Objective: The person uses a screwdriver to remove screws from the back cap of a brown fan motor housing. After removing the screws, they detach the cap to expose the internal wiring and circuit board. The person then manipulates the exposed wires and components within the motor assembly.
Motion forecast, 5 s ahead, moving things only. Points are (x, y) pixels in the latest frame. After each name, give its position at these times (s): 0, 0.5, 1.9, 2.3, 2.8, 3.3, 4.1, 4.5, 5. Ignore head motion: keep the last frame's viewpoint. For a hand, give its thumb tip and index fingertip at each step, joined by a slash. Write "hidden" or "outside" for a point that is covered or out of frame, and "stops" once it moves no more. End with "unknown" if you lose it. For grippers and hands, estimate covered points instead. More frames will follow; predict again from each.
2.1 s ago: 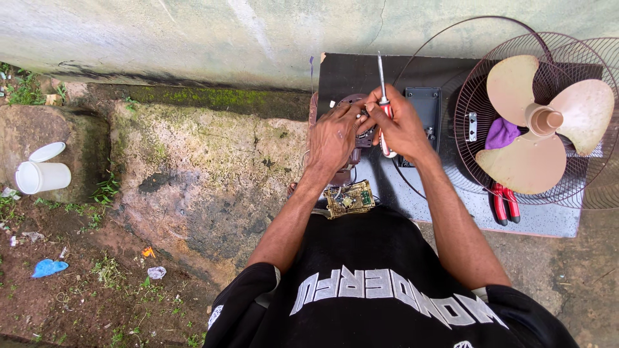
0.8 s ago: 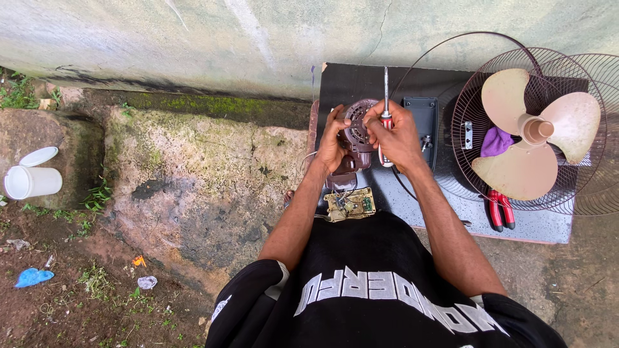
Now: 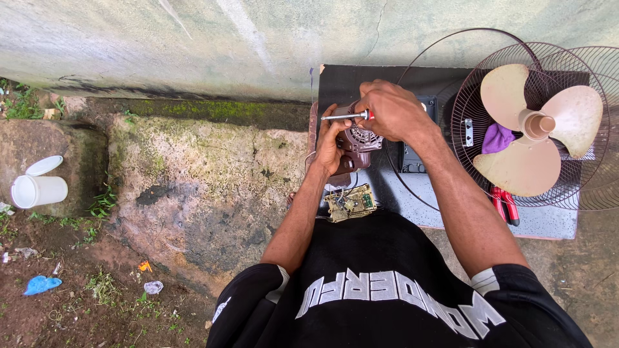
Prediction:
red and white screwdriver: (364, 115) (364, 114) (399, 136) (384, 119) stops
right hand: (362, 130)/(360, 114) (359, 130)/(355, 118) (400, 127)/(406, 104) (393, 126)/(393, 110) (386, 128)/(387, 113) (387, 125)/(393, 110) stops

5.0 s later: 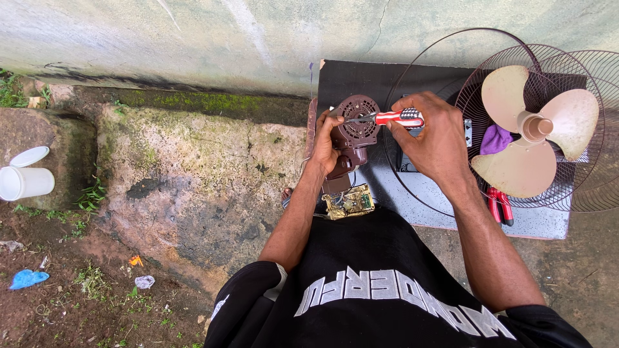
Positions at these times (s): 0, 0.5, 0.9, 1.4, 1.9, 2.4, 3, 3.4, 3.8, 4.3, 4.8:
red and white screwdriver: (384, 118) (384, 119) (382, 122) (376, 119) (376, 115) (382, 116) (376, 121) (392, 139) (399, 149) (392, 126) (378, 123)
left hand: (340, 121)/(328, 112) (340, 121)/(328, 112) (341, 121)/(328, 112) (342, 122)/(330, 112) (345, 123)/(329, 112) (346, 124)/(328, 111) (349, 126)/(331, 114) (350, 125)/(331, 104) (359, 129)/(335, 98) (347, 127)/(334, 103) (343, 124)/(331, 105)
right hand: (390, 123)/(397, 109) (392, 124)/(398, 109) (391, 133)/(390, 117) (384, 116)/(396, 96) (384, 112)/(393, 91) (386, 121)/(399, 97) (380, 127)/(390, 107) (397, 151)/(382, 133) (402, 162)/(397, 146) (376, 138)/(390, 121) (366, 119)/(371, 119)

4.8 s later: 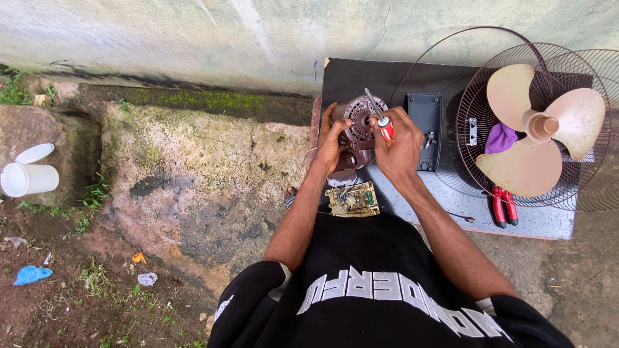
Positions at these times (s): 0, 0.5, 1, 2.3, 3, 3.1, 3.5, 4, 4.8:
red and white screwdriver: (384, 123) (390, 115) (391, 117) (405, 139) (397, 124) (396, 124) (392, 123) (403, 135) (392, 133)
left hand: (348, 124)/(336, 104) (365, 128)/(352, 93) (376, 115)/(379, 109) (375, 106)/(366, 110) (379, 110)/(374, 108) (380, 111)/(375, 109) (389, 120)/(387, 114) (389, 118)/(392, 113) (386, 119)/(387, 116)
right hand: (371, 119)/(376, 119) (375, 112)/(383, 110) (374, 117)/(381, 109) (410, 148)/(406, 130) (413, 136)/(393, 131) (409, 131)/(388, 126) (396, 131)/(411, 118) (405, 141)/(408, 136) (398, 129)/(400, 132)

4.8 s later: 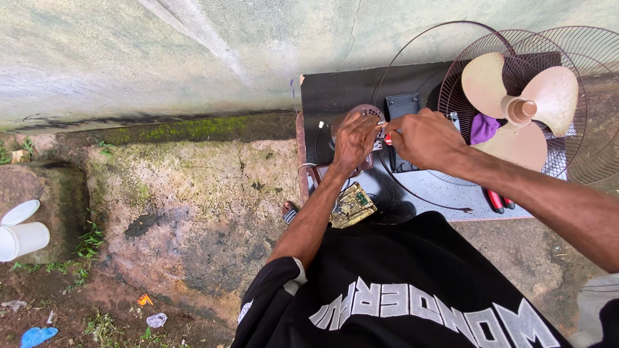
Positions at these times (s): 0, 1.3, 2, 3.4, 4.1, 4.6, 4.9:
red and white screwdriver: (389, 139) (390, 143) (398, 114) (402, 132) (393, 147) (395, 148) (403, 141)
left hand: (379, 125)/(379, 122) (387, 123)/(388, 117) (375, 118)/(377, 111) (345, 115)/(342, 115) (349, 115)/(333, 115) (354, 118)/(332, 118) (363, 119)/(336, 115)
right hand: (394, 135)/(396, 137) (401, 155)/(394, 141) (377, 119)/(383, 111) (389, 139)/(400, 128) (396, 156)/(390, 140) (399, 157)/(393, 140) (412, 153)/(396, 143)

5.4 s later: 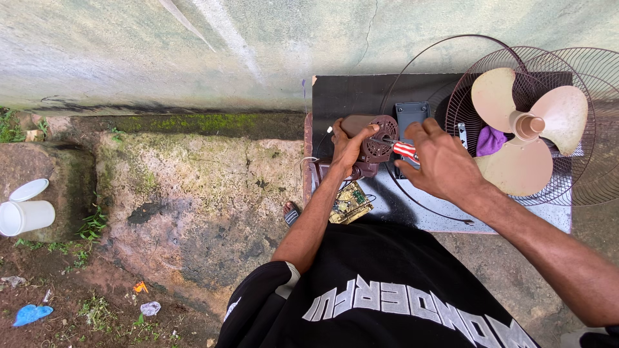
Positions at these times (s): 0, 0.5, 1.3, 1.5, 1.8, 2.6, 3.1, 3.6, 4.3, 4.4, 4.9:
red and white screwdriver: (402, 149) (408, 151) (416, 159) (416, 156) (419, 160) (424, 163) (424, 161) (421, 161) (422, 171) stops
brown fan motor housing: (370, 135) (373, 135) (379, 139) (383, 137) (381, 136) (382, 138) (382, 135) (383, 137) stops
left hand: (375, 130)/(339, 120) (380, 130)/(342, 118) (391, 138)/(347, 119) (395, 137)/(350, 117) (390, 136)/(349, 118) (394, 140)/(351, 118) (395, 138)/(351, 114) (397, 138)/(352, 115) stops
right hand: (411, 155)/(410, 135) (411, 157)/(409, 149) (421, 169)/(417, 151) (425, 172)/(410, 151) (423, 165)/(423, 160) (433, 170)/(435, 160) (430, 168)/(432, 160) (426, 173)/(431, 160) (424, 167)/(423, 175) (426, 173)/(430, 172) (421, 176)/(431, 164)

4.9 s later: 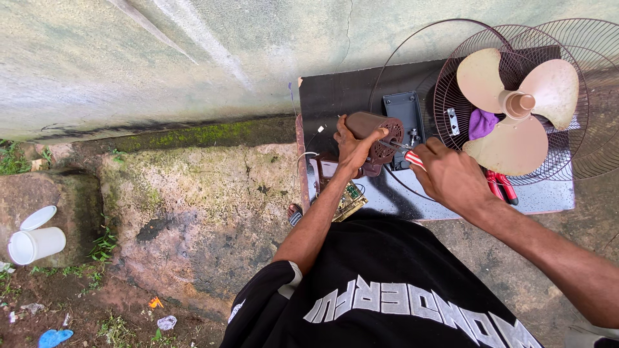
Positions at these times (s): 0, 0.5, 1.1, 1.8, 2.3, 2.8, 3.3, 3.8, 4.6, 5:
red and white screwdriver: (412, 158) (414, 161) (408, 159) (415, 156) (409, 142) (412, 136) (424, 145) (412, 139) (414, 146) (411, 149)
brown fan motor housing: (374, 134) (375, 136) (373, 132) (369, 135) (366, 133) (369, 133) (376, 133) (373, 128) (363, 127) (360, 127)
left hand: (383, 133)/(341, 116) (385, 136)/(341, 118) (382, 132)/(339, 115) (377, 131)/(336, 117) (363, 127)/(338, 115) (369, 129)/(337, 114) (386, 139)/(347, 109) (381, 135)/(344, 104) (355, 125)/(334, 110) (353, 125)/(331, 107)
right hand: (412, 166)/(421, 153) (419, 168)/(421, 155) (414, 169)/(417, 152) (421, 169)/(419, 154) (420, 157)/(415, 135) (429, 147)/(413, 132) (427, 154)/(425, 141) (420, 151)/(414, 136) (416, 152)/(409, 135) (413, 156)/(404, 139)

